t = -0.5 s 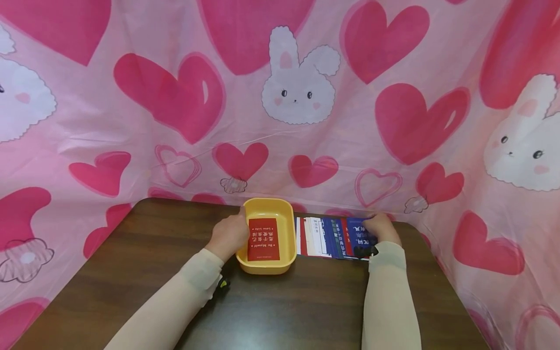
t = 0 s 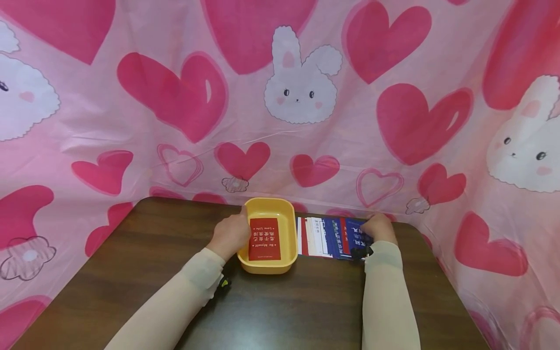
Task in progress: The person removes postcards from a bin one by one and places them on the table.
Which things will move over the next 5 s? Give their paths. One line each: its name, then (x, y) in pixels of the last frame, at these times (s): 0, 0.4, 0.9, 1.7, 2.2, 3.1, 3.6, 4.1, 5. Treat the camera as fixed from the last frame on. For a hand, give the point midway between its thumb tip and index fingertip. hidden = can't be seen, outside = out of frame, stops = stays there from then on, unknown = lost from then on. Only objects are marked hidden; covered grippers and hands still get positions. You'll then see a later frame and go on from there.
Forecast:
blue postcard with white Chinese text: (360, 237) (346, 227) stops
red Be Myself postcard with Chinese text: (264, 239) (264, 239) (264, 239) (264, 239) (262, 238) (269, 231) (284, 212) (325, 207) (366, 232)
right hand: (364, 226) (350, 213) (325, 199) (267, 214) (257, 229) (266, 220) (281, 195) (325, 189) (375, 213)

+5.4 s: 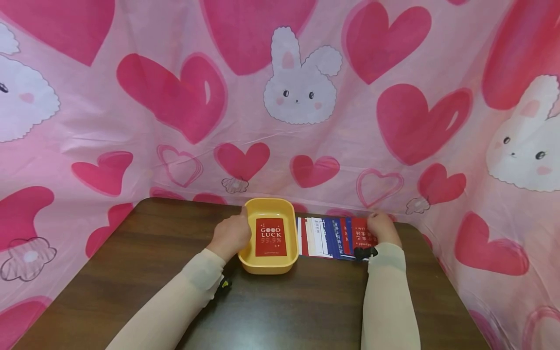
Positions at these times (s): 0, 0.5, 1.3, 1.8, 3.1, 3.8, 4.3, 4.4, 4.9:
red GOOD LUCK postcard: (270, 237) (270, 237) (270, 237) (270, 237) (268, 240) (263, 244) (266, 231) (266, 228) (285, 209)
right hand: (373, 220) (369, 227) (331, 202) (283, 202) (263, 234) (260, 233) (266, 218) (266, 212) (293, 192)

